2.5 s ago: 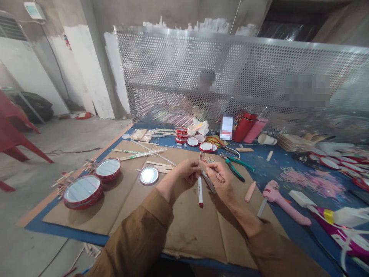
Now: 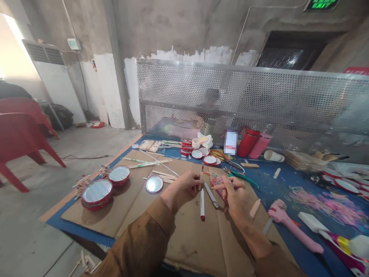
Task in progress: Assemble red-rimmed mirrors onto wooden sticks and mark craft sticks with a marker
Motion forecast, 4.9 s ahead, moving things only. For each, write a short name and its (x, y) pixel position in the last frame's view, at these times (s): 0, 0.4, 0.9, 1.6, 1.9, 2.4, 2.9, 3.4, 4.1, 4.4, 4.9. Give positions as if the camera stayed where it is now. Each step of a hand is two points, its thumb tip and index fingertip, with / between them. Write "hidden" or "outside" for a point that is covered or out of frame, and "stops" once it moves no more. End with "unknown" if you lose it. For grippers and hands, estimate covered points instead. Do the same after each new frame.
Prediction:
peach-handled craft knife: (227, 185) (226, 181) (225, 181) (226, 182) (227, 181) (228, 183) (229, 184) (229, 184) (230, 183) (229, 182) (235, 170)
right hand: (222, 174)/(222, 188) (218, 176)/(218, 176) (216, 177)/(216, 179) (215, 177)/(215, 178) (216, 177)/(216, 178) (216, 178)/(217, 179) (216, 177)/(217, 179) (217, 178)/(217, 180) (217, 177)/(217, 181) (215, 176)/(216, 181) (226, 161)/(225, 170)

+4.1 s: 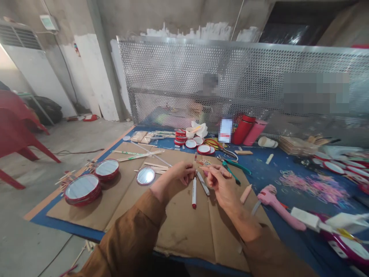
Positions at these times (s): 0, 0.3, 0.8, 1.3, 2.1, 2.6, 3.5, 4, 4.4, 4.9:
peach-handled craft knife: (221, 171) (220, 170) (226, 158) (236, 176) (218, 163) (217, 167) stops
right hand: (208, 165)/(209, 170) (207, 165)/(208, 169) (217, 149)/(217, 158) (228, 165)/(225, 173) (212, 161)/(211, 158) (210, 161)/(209, 160) (210, 161)/(209, 163) (208, 161)/(208, 164) stops

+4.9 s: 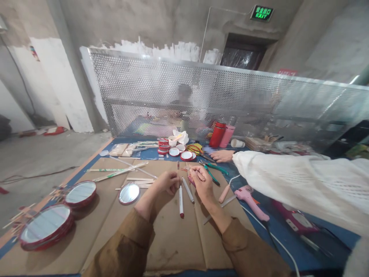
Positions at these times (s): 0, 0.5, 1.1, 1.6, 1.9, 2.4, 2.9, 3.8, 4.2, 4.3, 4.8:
peach-handled craft knife: (199, 175) (199, 175) (200, 176) (199, 178) (195, 182) (191, 184) (190, 184) (190, 184) (193, 181) (192, 183) (190, 184)
right hand: (190, 169)/(190, 172) (190, 169)/(189, 172) (190, 169)/(190, 172) (191, 170)/(186, 171) (186, 176)/(181, 177) (182, 178)/(180, 183) (182, 178)/(179, 182) (181, 178)/(178, 180) (185, 176)/(181, 176) (184, 176)/(180, 178) (181, 178)/(177, 180)

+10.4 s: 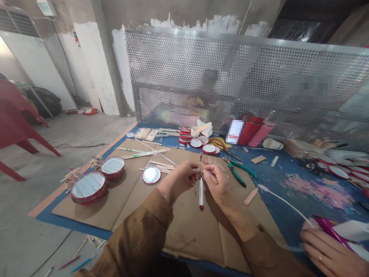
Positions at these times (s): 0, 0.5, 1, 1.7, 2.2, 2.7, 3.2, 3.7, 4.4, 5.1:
peach-handled craft knife: (213, 177) (214, 176) (213, 177) (214, 176) (219, 177) (242, 174) (255, 184) stops
magenta-handled craft knife: hidden hidden hidden hidden hidden (220, 183) (215, 175) (216, 171) (212, 172) (220, 177)
right hand: (204, 170)/(204, 170) (206, 170)/(206, 170) (205, 170)/(204, 171) (206, 169)/(205, 170) (211, 168)/(209, 167) (243, 175)/(238, 166) (215, 177)/(218, 181) (215, 168)/(213, 166) (210, 170)/(211, 165) (211, 169)/(209, 169)

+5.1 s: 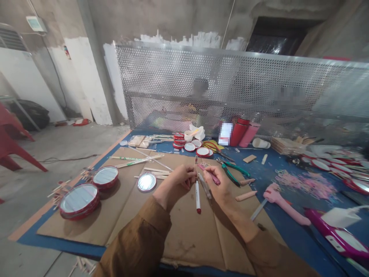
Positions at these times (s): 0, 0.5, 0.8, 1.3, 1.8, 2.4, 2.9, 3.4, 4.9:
right hand: (205, 171)/(204, 171) (203, 172)/(199, 173) stops

